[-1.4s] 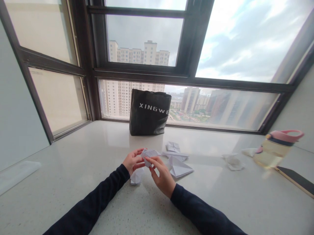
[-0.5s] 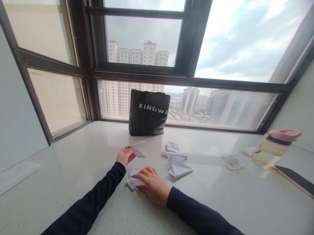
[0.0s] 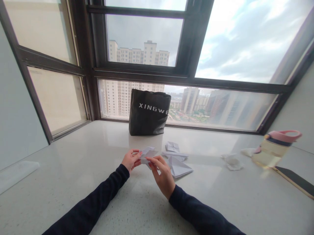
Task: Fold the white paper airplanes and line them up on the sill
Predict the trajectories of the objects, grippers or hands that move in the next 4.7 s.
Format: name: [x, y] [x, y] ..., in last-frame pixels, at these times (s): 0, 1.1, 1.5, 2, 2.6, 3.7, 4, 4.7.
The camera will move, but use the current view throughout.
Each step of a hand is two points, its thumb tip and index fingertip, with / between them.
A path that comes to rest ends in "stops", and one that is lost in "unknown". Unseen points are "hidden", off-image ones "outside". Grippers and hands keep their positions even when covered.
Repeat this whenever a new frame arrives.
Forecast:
bunch of folded white paper shapes: [149, 155] [151, 155] [150, 153] [144, 161] [146, 167] [185, 190] stops
left hand: [143, 153]/[139, 152] [148, 158]/[144, 154] [146, 155]/[141, 151] [148, 160]/[146, 149] [146, 160]/[144, 157] [140, 158]/[142, 156] [139, 158]/[139, 155] [138, 158]/[139, 155]
right hand: [152, 165]/[145, 160] [153, 164]/[147, 154] [154, 161]/[158, 150] [150, 166]/[149, 168] [150, 168]/[151, 169] [192, 188]/[190, 178] [189, 173]/[185, 165] [135, 185]/[134, 170]

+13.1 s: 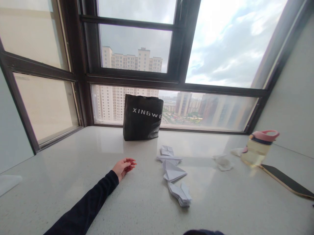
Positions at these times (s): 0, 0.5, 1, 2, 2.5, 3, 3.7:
stack of square folded papers: [167, 151] [167, 151] [167, 151] [167, 152] [161, 152] [153, 156] [153, 159]
bunch of narrow white paper airplanes: [169, 159] [169, 159] [169, 159] [169, 159] [139, 171] [140, 169] [135, 167]
stack of triangular white paper airplanes: [173, 172] [173, 172] [173, 172] [173, 172] [173, 172] [162, 185] [155, 192]
left hand: [133, 164]/[133, 161] [133, 164]/[133, 161] [133, 163]/[133, 161] [133, 164]/[134, 162] [134, 164]/[137, 161] [140, 176]/[139, 163] [134, 163]/[134, 162]

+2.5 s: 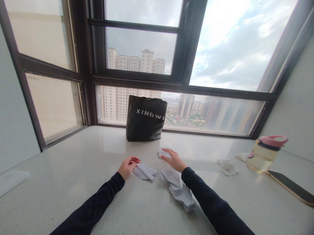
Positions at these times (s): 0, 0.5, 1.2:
stack of square folded papers: [164, 153] [156, 157] [156, 160]
stack of triangular white paper airplanes: [172, 178] [167, 187] [160, 193]
left hand: [137, 165]/[140, 162] [142, 177]/[142, 165] [137, 163]/[137, 162]
right hand: [162, 157]/[160, 151] [154, 164]/[152, 162] [158, 187]/[154, 169]

